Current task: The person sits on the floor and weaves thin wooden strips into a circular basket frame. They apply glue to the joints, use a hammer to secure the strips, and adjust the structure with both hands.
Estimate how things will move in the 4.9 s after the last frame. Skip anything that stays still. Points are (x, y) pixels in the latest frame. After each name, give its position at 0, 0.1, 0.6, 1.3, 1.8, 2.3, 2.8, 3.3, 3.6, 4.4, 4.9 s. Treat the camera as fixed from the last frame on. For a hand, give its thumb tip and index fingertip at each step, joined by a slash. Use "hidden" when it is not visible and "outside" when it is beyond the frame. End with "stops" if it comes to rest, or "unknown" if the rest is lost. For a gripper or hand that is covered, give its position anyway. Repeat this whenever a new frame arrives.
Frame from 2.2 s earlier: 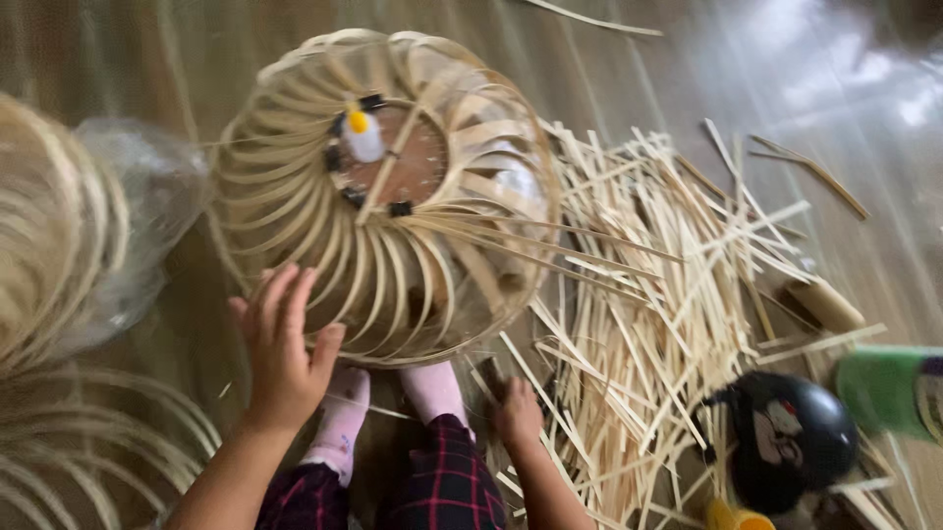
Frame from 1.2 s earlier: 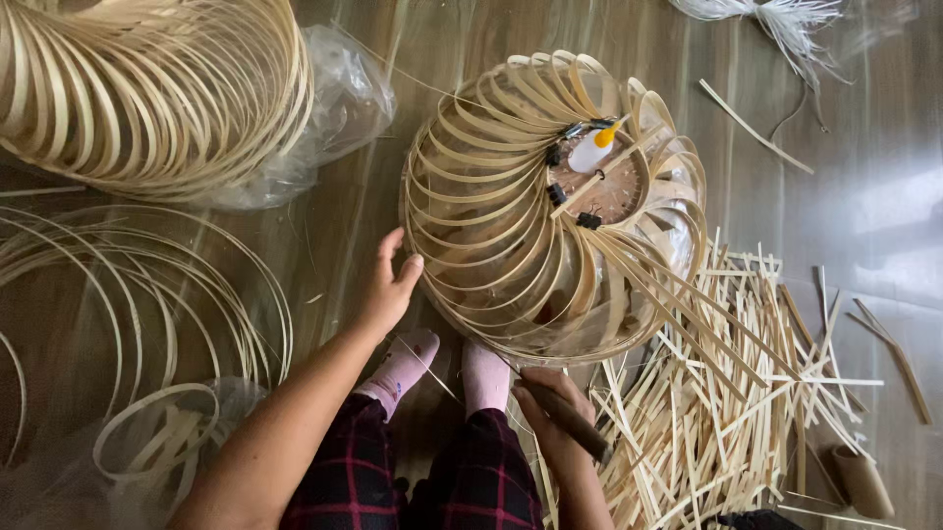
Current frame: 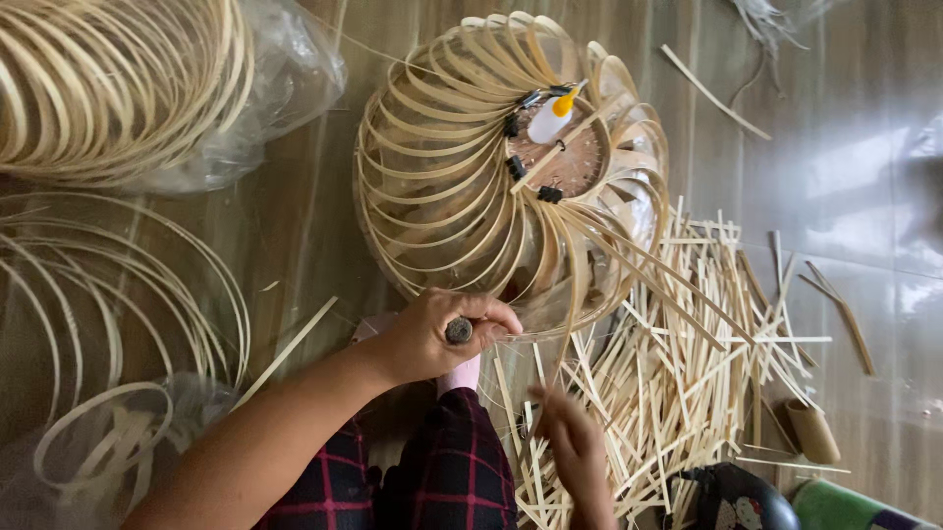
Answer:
knife with a wooden handle: (458, 331) (456, 325) (464, 313) (462, 298) (502, 358) (583, 397) (557, 374) (536, 343) (544, 380) (509, 347) (499, 363)
left hand: (504, 335)/(517, 324) (501, 330)/(509, 317) (497, 299)/(505, 291) (496, 286)/(504, 281) (535, 377)/(553, 332) (446, 270)/(452, 250) (445, 269)/(454, 255) (501, 322)/(517, 292) (539, 416)/(570, 386) (493, 374)/(513, 317) (471, 336)/(491, 288)
right hand: (547, 406)/(544, 386) (544, 439)/(532, 415) (477, 347)/(475, 336) (470, 339)/(468, 326) (469, 331)/(468, 315) (543, 380)/(547, 367) (521, 365)/(527, 349) (497, 341)/(507, 321) (527, 347)/(527, 330) (492, 354)/(497, 334) (470, 358)/(473, 339)

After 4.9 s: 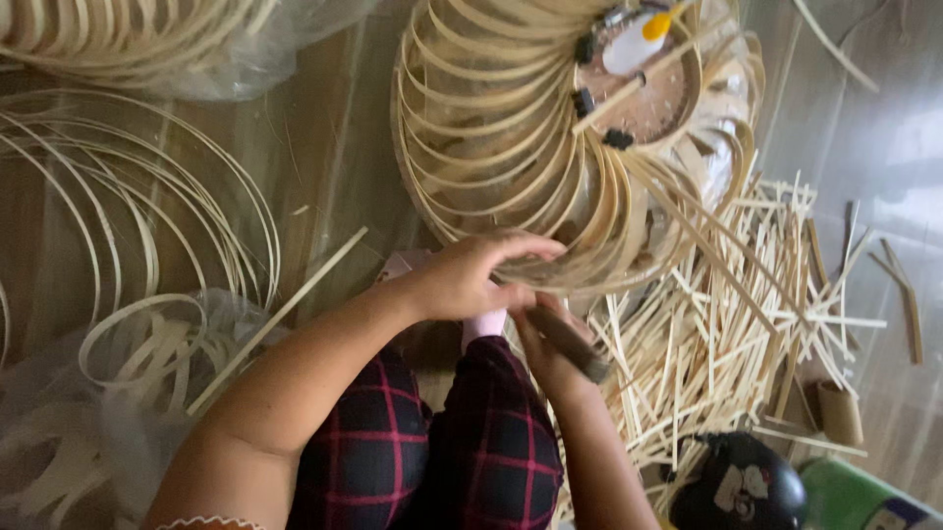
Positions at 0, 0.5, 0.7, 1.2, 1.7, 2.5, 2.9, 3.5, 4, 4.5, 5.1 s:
knife with a wooden handle: (551, 327) (518, 278) (516, 279) (537, 274) (519, 249) (509, 240) (549, 308) (520, 226) (519, 256) (584, 307) (614, 348)
left hand: (532, 297)/(561, 247) (568, 280)/(586, 270) (562, 279)/(581, 272) (586, 271)/(606, 267) (569, 230)/(576, 222) (555, 215)/(567, 203) (578, 330)/(601, 336) (559, 204)/(573, 194) (569, 238)/(584, 235) (627, 316)/(644, 316) (575, 264)/(589, 220)
right hand: (520, 318)/(526, 299) (611, 300)/(621, 286) (704, 302)/(748, 290) (666, 330)/(671, 328) (579, 394)/(574, 357) (544, 300)/(538, 289) (536, 299)/(529, 284) (538, 304)/(533, 293) (527, 310)/(520, 298) (535, 277)/(536, 276) (591, 326)/(582, 324)

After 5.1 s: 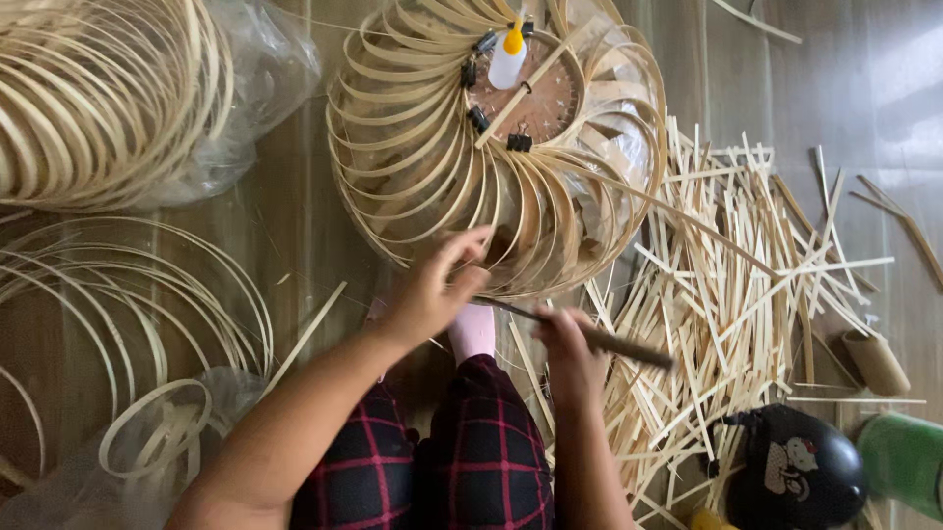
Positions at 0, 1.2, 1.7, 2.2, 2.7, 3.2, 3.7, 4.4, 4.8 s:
knife with a wooden handle: (581, 333) (534, 362) (541, 347) (512, 374) (504, 329) (496, 312) (508, 323) (520, 349) (577, 323)
left hand: (492, 268)/(494, 226) (444, 316)/(464, 288) (460, 321)/(478, 291) (550, 379)/(569, 380) (540, 314)/(560, 304) (538, 294)/(549, 282) (549, 309)/(564, 305) (563, 352)/(582, 340) (515, 313)/(521, 275)
right hand: (553, 318)/(546, 319) (499, 340)/(504, 331) (506, 331)/(505, 318) (596, 306)/(598, 267) (546, 321)/(543, 316) (535, 304)/(540, 305) (537, 303)/(541, 301) (542, 312)/(555, 299) (566, 319)/(565, 315)

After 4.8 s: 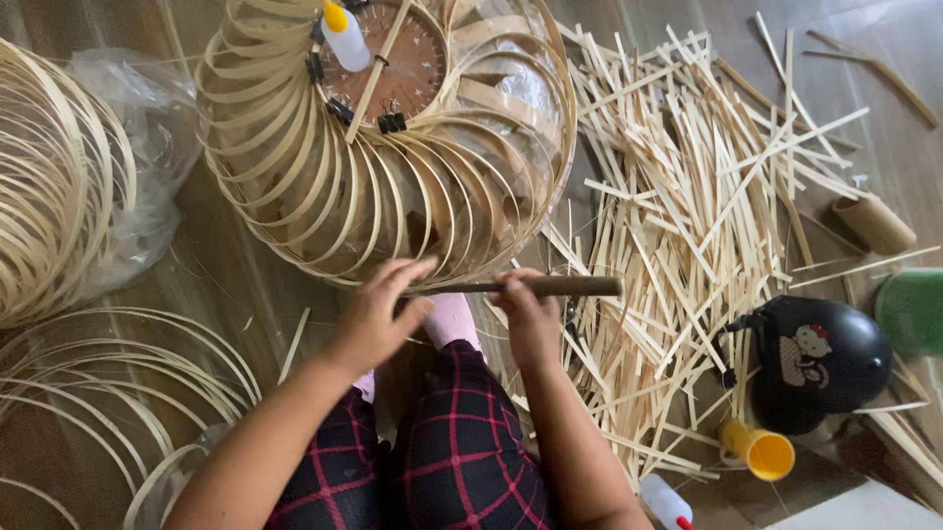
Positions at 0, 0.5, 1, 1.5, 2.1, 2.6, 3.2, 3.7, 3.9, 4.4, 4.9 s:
knife with a wooden handle: (523, 286) (624, 326) (585, 297) (543, 268) (547, 266) (577, 282) (541, 324) (509, 324) stops
left hand: (434, 302)/(433, 260) (426, 328)/(455, 285) (428, 327)/(458, 281) (446, 324)/(475, 277) (444, 312)/(478, 277) (433, 338)/(457, 288) (400, 338)/(424, 290) (376, 332)/(392, 290) (368, 325)/(391, 295) (362, 324)/(381, 295) (356, 329)/(380, 299)
right hand: (513, 284)/(510, 280) (588, 313)/(591, 303) (533, 294)/(538, 289) (500, 269)/(502, 266) (502, 271)/(503, 273) (542, 286)/(542, 291) (538, 328)/(554, 314) (515, 306)/(518, 294) (505, 301)/(507, 290) (408, 301)/(419, 301) (402, 303)/(415, 306)

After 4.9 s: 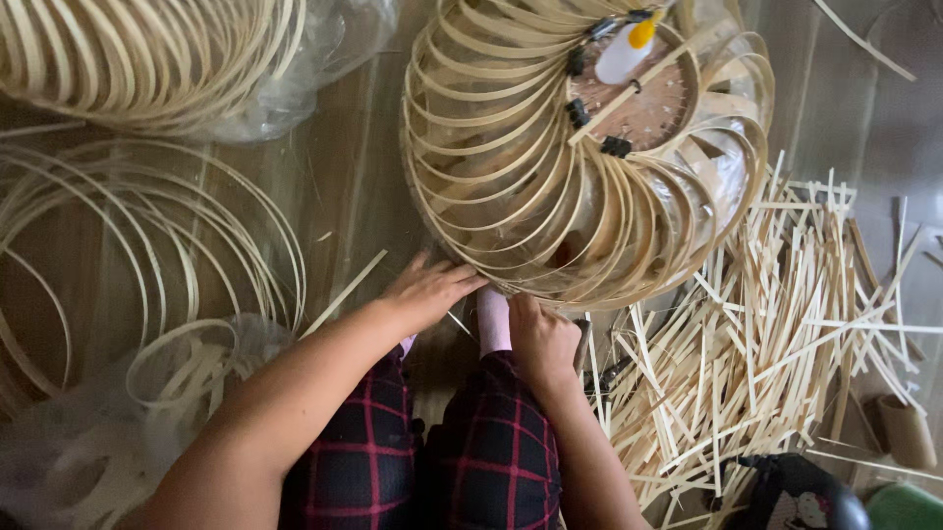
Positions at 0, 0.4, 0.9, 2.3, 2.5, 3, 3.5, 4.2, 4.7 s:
round woven bamboo basket frame: (586, 130) (586, 130) (586, 130) (529, 121) (523, 133) (552, 152) (539, 144) stops
small bunch of thin bamboo strips: hidden hidden hidden hidden hidden (654, 361) (679, 361) (668, 322) hidden
left hand: (453, 293)/(486, 279) (453, 289)/(486, 273) (454, 291)/(492, 272) (393, 188)/(384, 168) (384, 192)/(385, 185) (496, 243)/(519, 204) (505, 243)/(537, 207) (519, 233)/(537, 202) (521, 237)/(545, 199)
right hand: (513, 296)/(522, 304) (515, 294)/(521, 288) (640, 331)/(635, 325) (600, 316)/(585, 304) (603, 339)/(600, 332) (655, 395)/(656, 399) (682, 418)/(685, 410) (658, 345)/(664, 333) (542, 128)/(557, 127)

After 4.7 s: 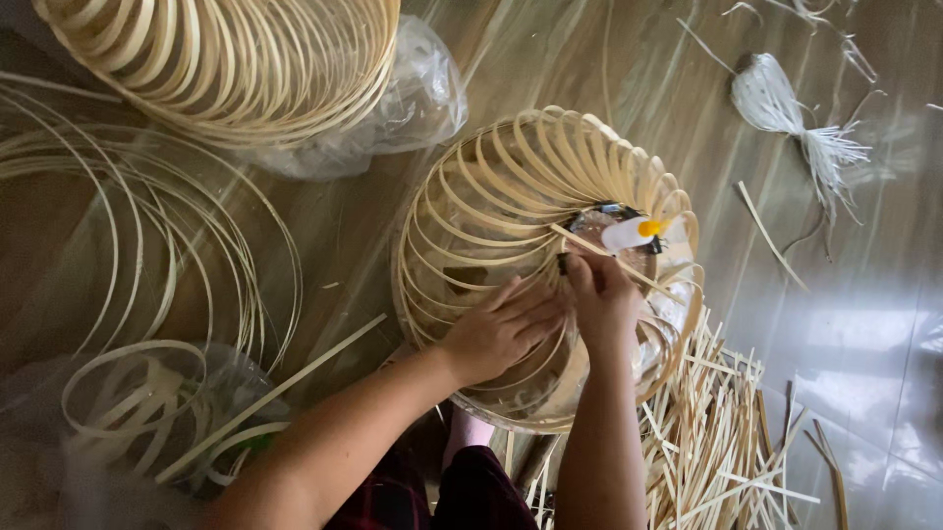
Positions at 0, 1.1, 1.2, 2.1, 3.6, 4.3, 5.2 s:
thin bamboo strip: hidden hidden hidden (617, 467) (547, 409) (468, 330) (451, 350)
thin bamboo strip: hidden hidden hidden hidden hidden (614, 484) outside
left hand: (534, 339)/(563, 313) (532, 328)/(561, 309) (532, 325)/(559, 307) (503, 320)/(540, 305) (529, 361)/(540, 338) (440, 278)/(445, 275) (432, 266)/(433, 274)
right hand: (575, 257)/(582, 258) (652, 411)/(662, 401) (641, 445)/(649, 439) (607, 477)/(612, 475) (538, 426)/(542, 414) (611, 497)/(617, 497) (721, 513)/(724, 510)

